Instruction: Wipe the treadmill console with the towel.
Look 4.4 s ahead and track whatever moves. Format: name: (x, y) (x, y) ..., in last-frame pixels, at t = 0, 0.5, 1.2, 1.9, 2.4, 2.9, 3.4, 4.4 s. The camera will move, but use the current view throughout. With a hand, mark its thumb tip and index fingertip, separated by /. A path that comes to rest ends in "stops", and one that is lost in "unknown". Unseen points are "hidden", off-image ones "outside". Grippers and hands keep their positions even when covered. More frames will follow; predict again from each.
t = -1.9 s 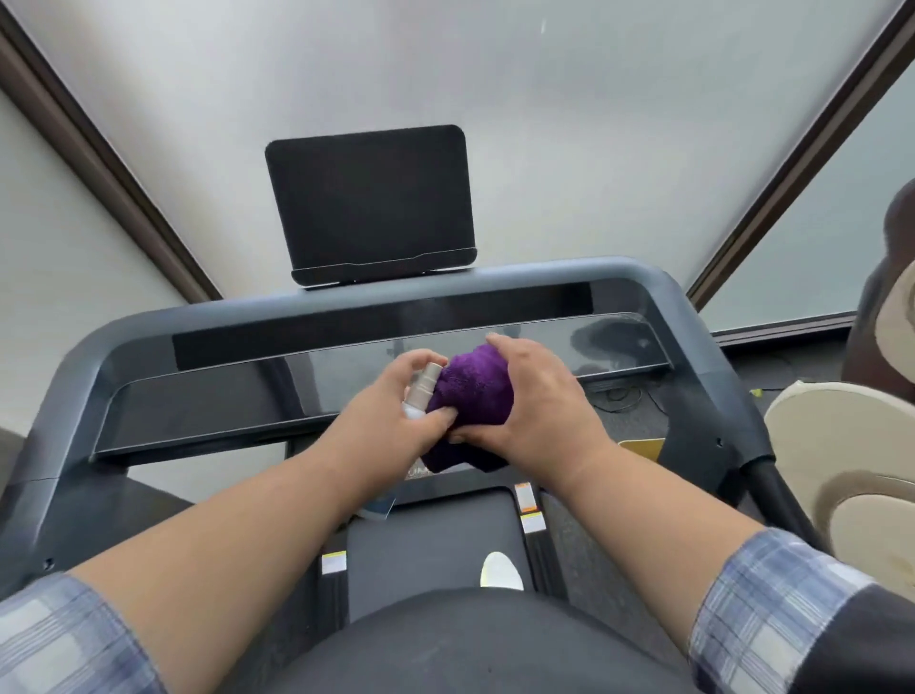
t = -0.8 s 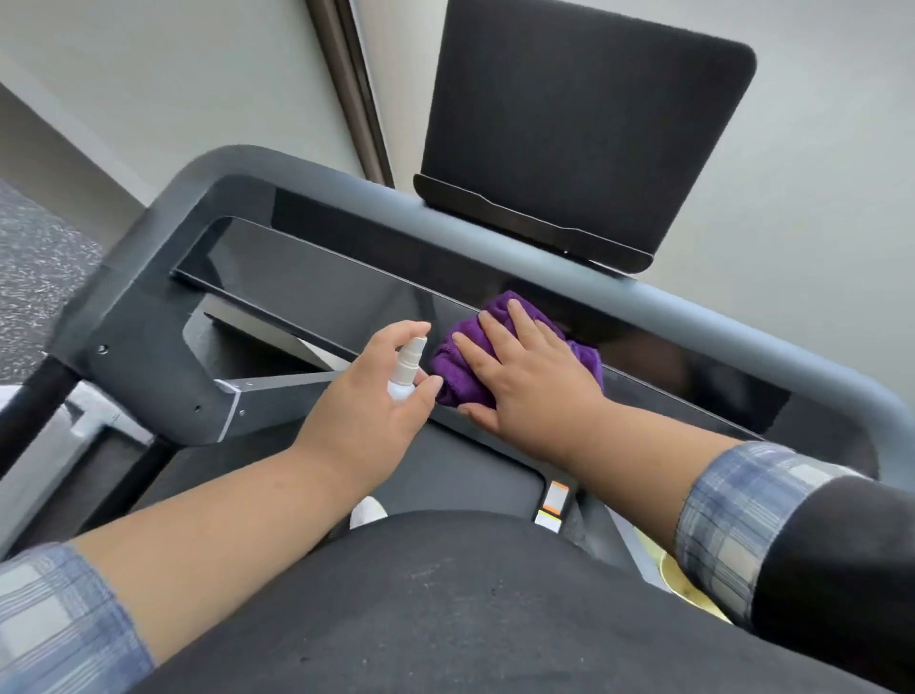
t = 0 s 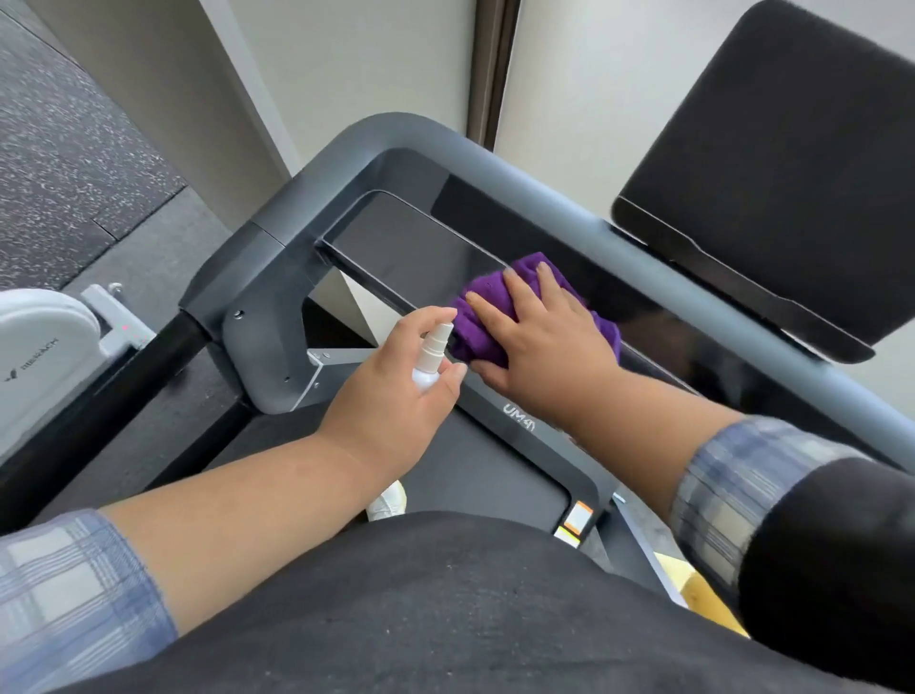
purple towel: (529, 315) (508, 327) (438, 308) (393, 267) (382, 245) (401, 246) (582, 360) (886, 581)
small white spray bottle: (426, 372) (342, 322) (294, 311) (264, 314) (261, 316) (301, 331) (489, 401) (810, 674)
left hand: (458, 370)/(457, 321) (372, 324)/(375, 273) (322, 313)/(324, 262) (295, 315)/(302, 261) (296, 318)/(298, 263) (338, 335)/(344, 284) (519, 420)/(548, 365) outside/(900, 667)
right hand: (472, 360)/(478, 293) (483, 392)/(483, 315) (420, 363)/(417, 296) (364, 327)/(373, 283) (352, 300)/(368, 244) (375, 275)/(380, 202) (505, 396)/(538, 321) (806, 589)/(832, 514)

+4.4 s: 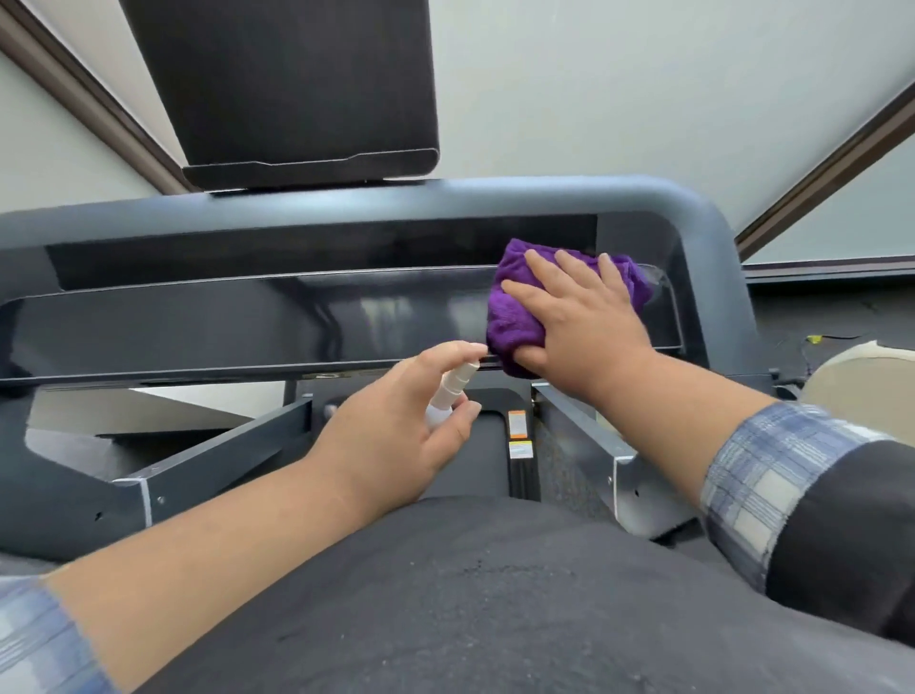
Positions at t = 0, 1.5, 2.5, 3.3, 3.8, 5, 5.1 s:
purple towel: (558, 301) (603, 301) (601, 313) (601, 325) (500, 300) (50, 336) (43, 339)
small white spray bottle: (440, 408) (503, 409) (502, 410) (491, 412) (369, 421) outside outside
left hand: (470, 415)/(485, 355) (533, 421)/(552, 364) (533, 423)/(550, 367) (519, 422)/(539, 369) (402, 424)/(409, 363) outside outside
right hand: (514, 348)/(509, 282) (570, 341)/(586, 265) (549, 344)/(572, 298) (546, 353)/(583, 296) (443, 332)/(472, 263) (34, 397)/(3, 322) (36, 402)/outside

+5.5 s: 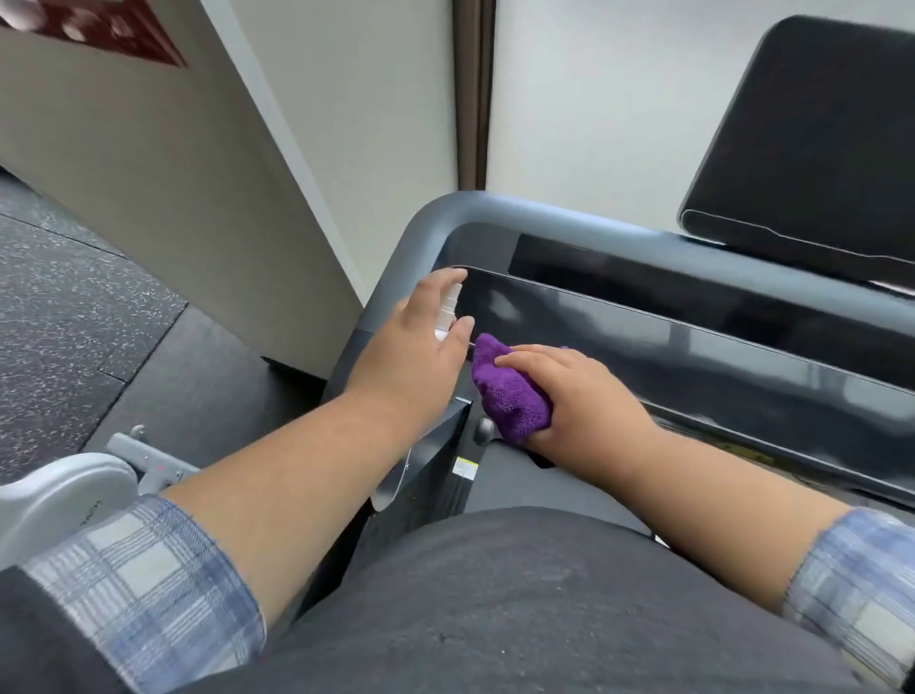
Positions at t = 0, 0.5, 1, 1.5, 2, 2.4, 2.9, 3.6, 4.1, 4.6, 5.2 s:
purple towel: (515, 393) (624, 449) (804, 509) outside outside outside outside outside outside outside (859, 404)
small white spray bottle: (443, 323) (491, 305) (640, 340) (807, 393) outside outside outside outside outside outside (777, 499)
left hand: (466, 317)/(463, 271) (515, 318)/(505, 279) (647, 356)/(669, 284) (797, 410)/(830, 365) outside outside outside outside outside outside (789, 511)/(830, 448)
right hand: (509, 432)/(498, 364) (600, 470)/(597, 407) (764, 520)/(764, 458) outside outside outside outside/(914, 406) outside outside outside (782, 432)/(807, 355)

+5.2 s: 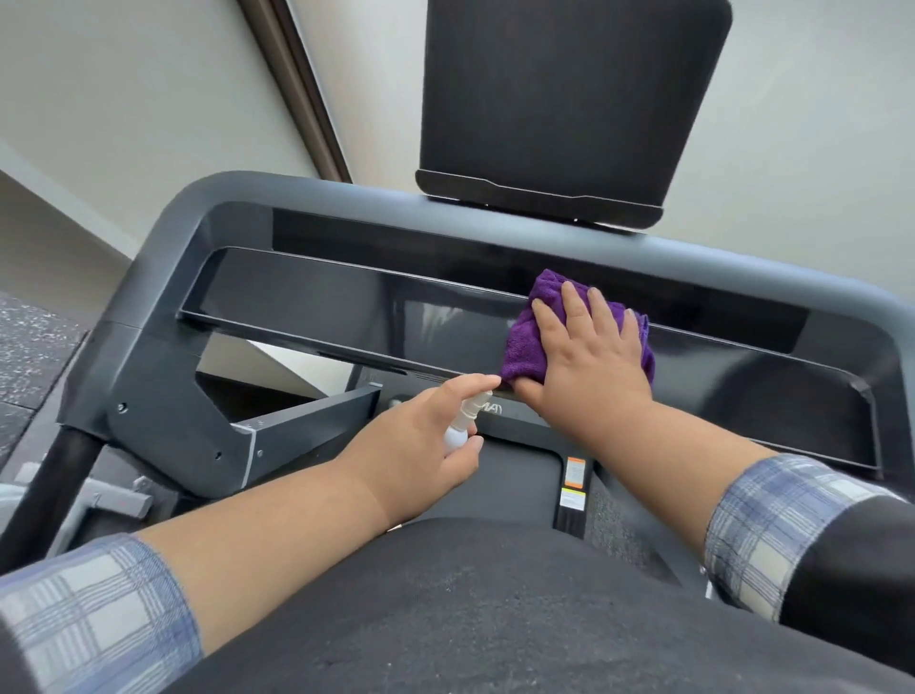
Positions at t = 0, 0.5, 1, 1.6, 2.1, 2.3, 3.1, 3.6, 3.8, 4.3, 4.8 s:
purple towel: (575, 336) (444, 308) (297, 288) (242, 293) (301, 296) (261, 284) (414, 310) (257, 281) (258, 283) (421, 312) (381, 299)
small white spray bottle: (457, 429) (270, 393) (148, 407) (125, 430) (141, 416) (127, 424) (244, 391) (184, 415) (207, 421) (259, 403) (217, 413)
left hand: (476, 439)/(496, 377) (296, 403)/(303, 340) (175, 412)/(173, 345) (155, 433)/(148, 367) (172, 419)/(166, 353) (159, 428)/(153, 361) (273, 399)/(267, 338) (214, 416)/(200, 353) (238, 422)/(225, 361) (291, 406)/(279, 343) (250, 417)/(242, 350)
right hand: (508, 371)/(541, 297) (388, 346)/(428, 279) (243, 328)/(278, 257) (219, 344)/(197, 275) (278, 346)/(289, 272) (210, 322)/(243, 249) (376, 342)/(409, 283) (210, 322)/(224, 252) (226, 326)/(225, 264) (388, 345)/(408, 279) (330, 299)/(362, 265)

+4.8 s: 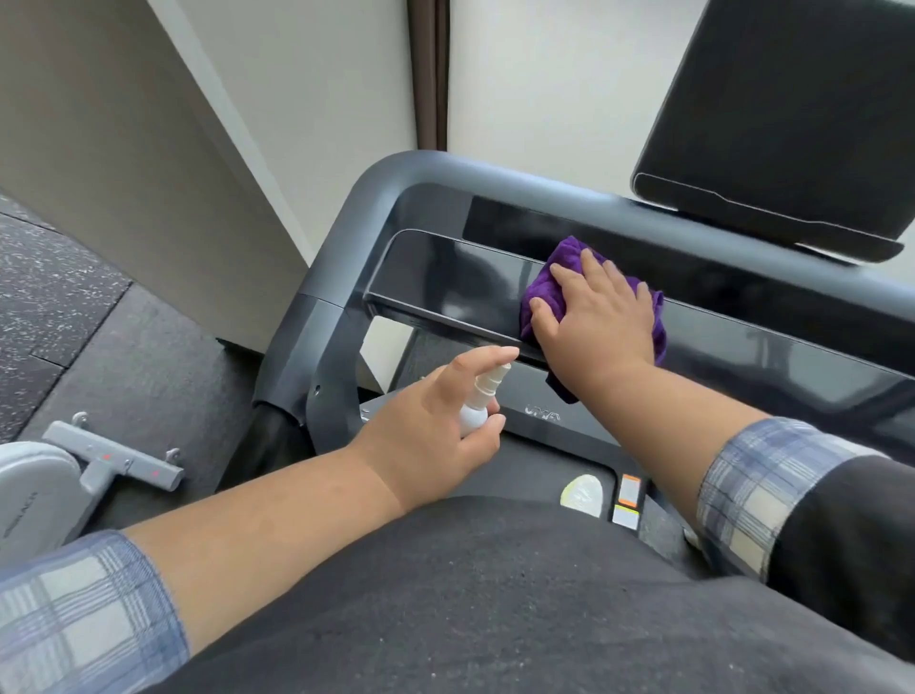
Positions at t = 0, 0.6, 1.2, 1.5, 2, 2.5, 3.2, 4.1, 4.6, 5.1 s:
purple towel: (586, 303) (446, 270) (766, 362) (680, 327) (883, 398) (847, 386) (832, 391) outside outside (777, 368)
small white spray bottle: (473, 412) (412, 433) (631, 409) (656, 411) (774, 446) (824, 433) (859, 454) (904, 488) (851, 491) (687, 486)
left hand: (499, 418)/(518, 348) (434, 436)/(458, 383) (645, 426)/(700, 363) (655, 422)/(718, 362) (777, 461)/(835, 402) (812, 447)/(900, 391) (845, 469)/outside (872, 494)/outside (832, 495)/outside (692, 486)/(738, 421)
right hand: (537, 298)/(557, 265) (397, 293)/(408, 239) (719, 369)/(727, 325) (621, 340)/(628, 287) (826, 410)/(829, 364) (803, 409)/(794, 350) (793, 413)/(782, 352) (878, 452)/(876, 377) (904, 438)/(902, 379) (723, 385)/(729, 329)

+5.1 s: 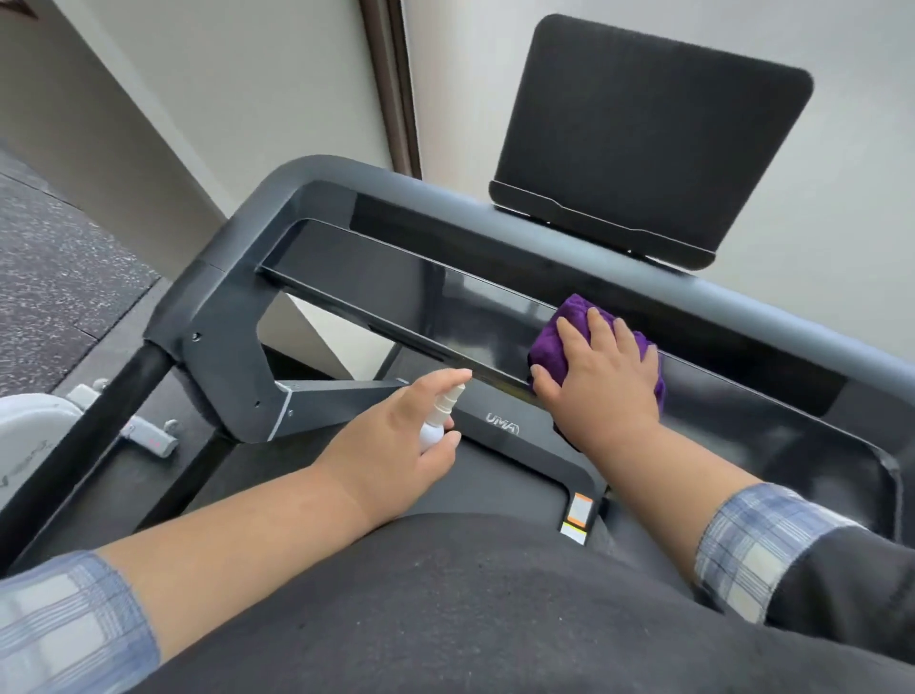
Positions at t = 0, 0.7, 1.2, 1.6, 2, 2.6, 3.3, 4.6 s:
purple towel: (592, 358) (401, 282) (305, 256) (352, 169) (331, 188) (180, 292) (174, 305) (128, 368)
small white spray bottle: (432, 428) (171, 411) (115, 335) (174, 313) (206, 306) (157, 344) (145, 392) (70, 444)
left hand: (453, 435)/(471, 374) (209, 412)/(189, 351) (153, 334)/(118, 273) (209, 319)/(180, 256) (241, 314)/(209, 248) (202, 345)/(152, 279) (178, 386)/(146, 323) (103, 438)/(86, 369)
right hand: (537, 367)/(563, 322) (352, 295)/(391, 256) (272, 290)/(282, 244) (323, 175)/(353, 130) (320, 216)/(309, 149) (175, 337)/(122, 324) (173, 362)/(128, 327) (108, 408)/(62, 397)

